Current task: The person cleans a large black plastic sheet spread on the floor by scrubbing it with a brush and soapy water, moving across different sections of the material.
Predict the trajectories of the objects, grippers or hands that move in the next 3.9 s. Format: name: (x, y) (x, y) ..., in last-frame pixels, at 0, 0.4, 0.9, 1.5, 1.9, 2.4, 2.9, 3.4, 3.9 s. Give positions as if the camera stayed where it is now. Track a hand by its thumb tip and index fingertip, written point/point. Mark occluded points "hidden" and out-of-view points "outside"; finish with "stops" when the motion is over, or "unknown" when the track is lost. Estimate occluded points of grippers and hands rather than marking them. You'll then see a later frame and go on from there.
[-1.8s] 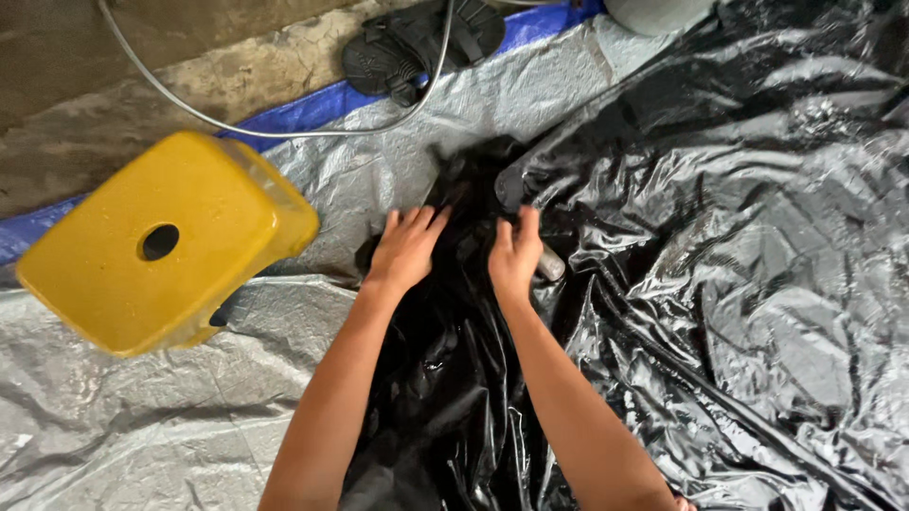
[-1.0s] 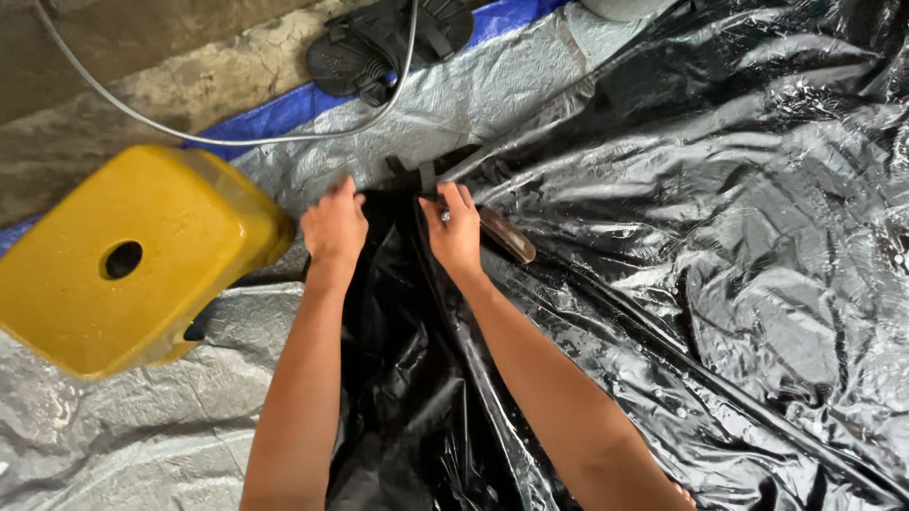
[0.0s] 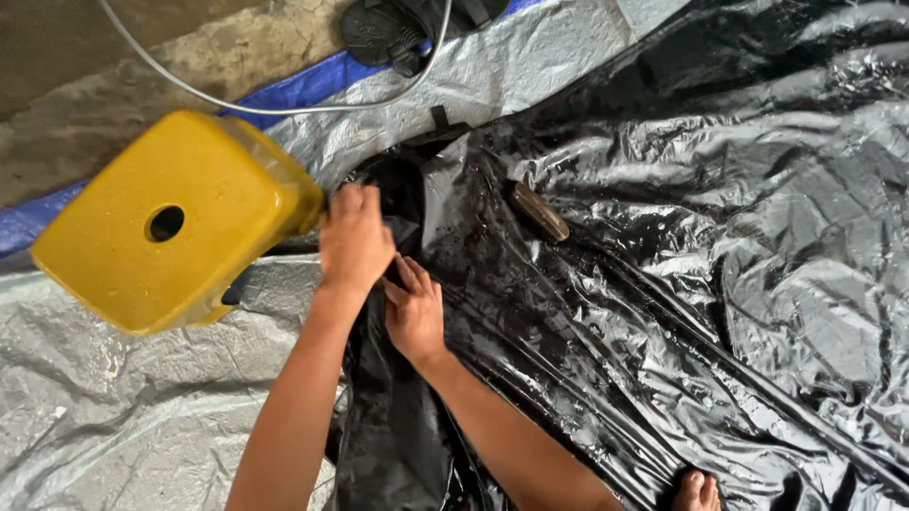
large black plastic sheet: (639, 277) (639, 282) (640, 280) (632, 279) (622, 267) (625, 267) (626, 268) (634, 280) (636, 281)
wooden scrub brush: (540, 212) (540, 212) (540, 212) (566, 216) (513, 139) (481, 147) (571, 104) (530, 144) (512, 261)
left hand: (386, 236)/(376, 207) (441, 262)/(421, 220) (446, 232)/(427, 175) (413, 243)/(408, 198) (414, 260)/(430, 210) (411, 262)/(430, 213) (420, 261)/(428, 213) (456, 274)/(427, 211) (441, 291)/(424, 209)
right hand: (389, 304)/(381, 291) (340, 342)/(334, 314) (554, 166)/(559, 142) (525, 250)/(523, 232) (475, 167)/(479, 164) (446, 171)/(433, 144) (544, 128)/(561, 95) (482, 160)/(483, 132) (477, 302)/(463, 283)

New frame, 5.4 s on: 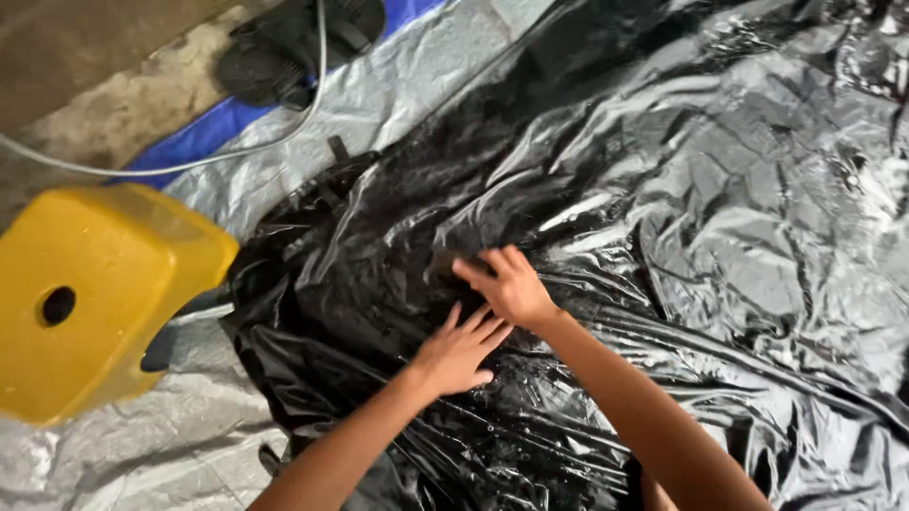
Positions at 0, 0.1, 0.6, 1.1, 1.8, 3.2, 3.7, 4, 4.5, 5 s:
large black plastic sheet: (589, 270) (591, 279) (601, 284) (599, 318) (624, 347) (585, 320) (611, 345) (639, 343) (683, 361) (693, 363)
wooden scrub brush: (462, 268) (508, 228) (585, 222) (648, 213) (582, 344) (464, 281) (617, 305) (576, 371) (654, 349) (756, 351)
left hand: (490, 384)/(510, 335) (471, 382)/(497, 344) (486, 365)/(487, 361) (482, 398)/(489, 374) (512, 425)/(522, 423) (430, 389)/(424, 355) (542, 446)/(558, 423) (554, 434)/(553, 433) (580, 449)/(577, 438) (622, 462)/(624, 461)
right hand: (470, 290)/(455, 272) (509, 252)/(503, 226) (572, 224)/(590, 210) (631, 229)/(646, 200) (585, 361)/(573, 345) (463, 304)/(451, 287) (601, 337)/(593, 318) (585, 395)/(570, 381) (652, 366)/(648, 350) (733, 366)/(753, 344)

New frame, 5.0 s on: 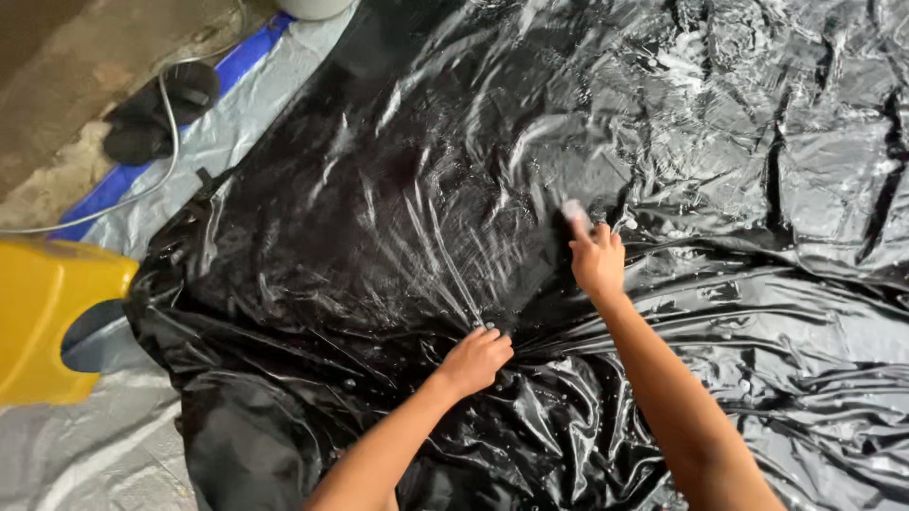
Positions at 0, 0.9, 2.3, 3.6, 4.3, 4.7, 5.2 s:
large black plastic sheet: (540, 255) (533, 251) (538, 282) (593, 314) (620, 311) (622, 300) (615, 281)
wooden scrub brush: (577, 221) (606, 219) (566, 293) (621, 399) (769, 233) (711, 267) (641, 253)
left hand: (504, 363)/(510, 363) (476, 365)/(454, 287) (584, 387)/(583, 355) (646, 475)/(644, 463) (670, 436)/(619, 366) stops
right hand: (567, 243)/(570, 216) (599, 237)/(601, 210) (583, 323)/(564, 299) (642, 415)/(614, 401) (761, 256)/(770, 228) (720, 282)/(711, 258) (642, 252)/(662, 290)

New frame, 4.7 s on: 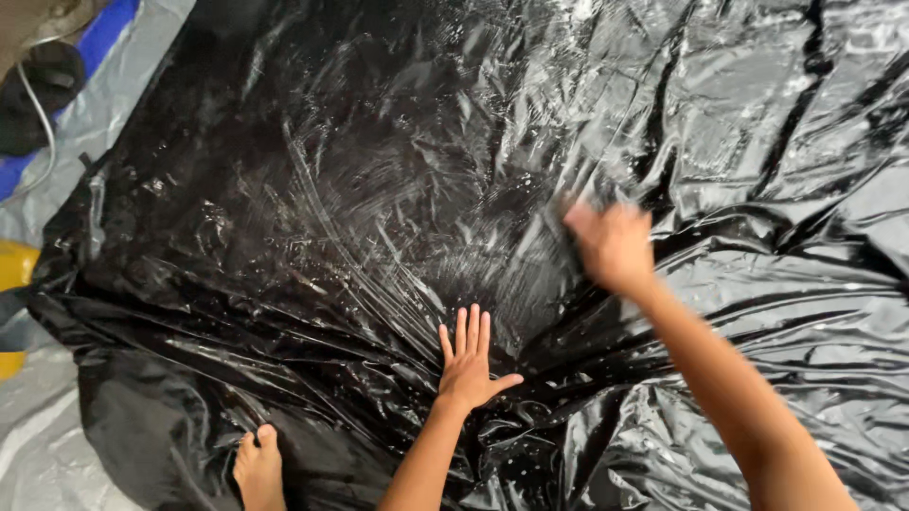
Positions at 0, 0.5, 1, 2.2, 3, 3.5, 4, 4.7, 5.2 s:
large black plastic sheet: (490, 255) (485, 237) (488, 230) (480, 265) (547, 320) (564, 339) (558, 342) (553, 348) (561, 323)
wooden scrub brush: (577, 216) (484, 208) (458, 231) (570, 321) (561, 294) (576, 304) (576, 304) (576, 304) (593, 357)
left hand: (525, 387)/(487, 322) (521, 385)/(488, 322) (514, 387)/(487, 320) (505, 347)/(492, 311) (545, 376)/(509, 325) (621, 396)/(630, 373) (631, 441)/(634, 406) (605, 412)/(593, 373) (601, 431)/(581, 394)
right hand: (584, 232)/(571, 207) (485, 207)/(501, 246) (474, 244)/(458, 232) (570, 361)/(553, 322) (572, 313)/(552, 287) (680, 400)/(667, 377) (733, 434)/(729, 399) (622, 362)/(639, 341) (607, 382)/(592, 356)

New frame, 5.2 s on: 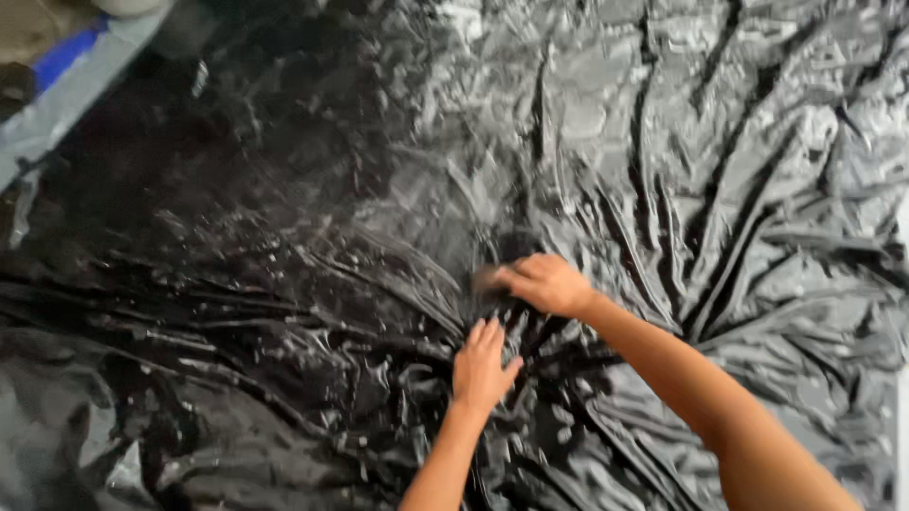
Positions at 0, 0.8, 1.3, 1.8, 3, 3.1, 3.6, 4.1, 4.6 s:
large black plastic sheet: (476, 270) (473, 261) (467, 275) (468, 284) (506, 234) (506, 245) (528, 225) (529, 205) (530, 209)
wooden scrub brush: (497, 278) (489, 228) (518, 320) (563, 312) (551, 229) (576, 187) (561, 136) (712, 153) (665, 195)
left hand: (522, 368)/(502, 338) (506, 366)/(476, 320) (504, 374)/(475, 317) (502, 370)/(476, 315) (583, 335)/(550, 249) stops
right hand: (510, 296)/(496, 277) (495, 259)/(489, 238) (542, 341)/(524, 328) (585, 320)/(575, 297) (568, 247)/(550, 230) (588, 206)/(581, 183) (565, 150)/(565, 123) (701, 173)/(717, 146) (679, 212)/(671, 184)

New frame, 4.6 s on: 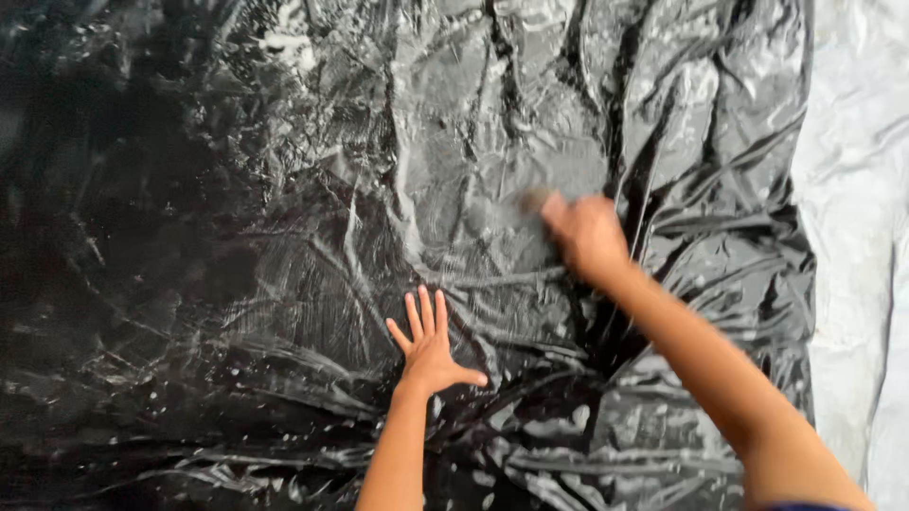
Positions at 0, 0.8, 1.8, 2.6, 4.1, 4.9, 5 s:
large black plastic sheet: (405, 263) (408, 353) (425, 344) (438, 343) (423, 320) (414, 326) (406, 330)
wooden scrub brush: (547, 206) (576, 275) (504, 304) (504, 304) (504, 304) (504, 304) (497, 295)
left hand: (488, 394)/(440, 301) (491, 389)/(447, 317) (593, 414)/(593, 409) (621, 436)/(629, 427) (688, 485)/(656, 417) (592, 433)/(574, 375) (590, 443)/(574, 385)
right hand: (561, 225)/(543, 200) (581, 311)/(573, 283) (641, 379)/(635, 373) (739, 430)/(740, 424) (726, 406)/(739, 352) (530, 373)/(537, 334) (482, 367)/(486, 321)

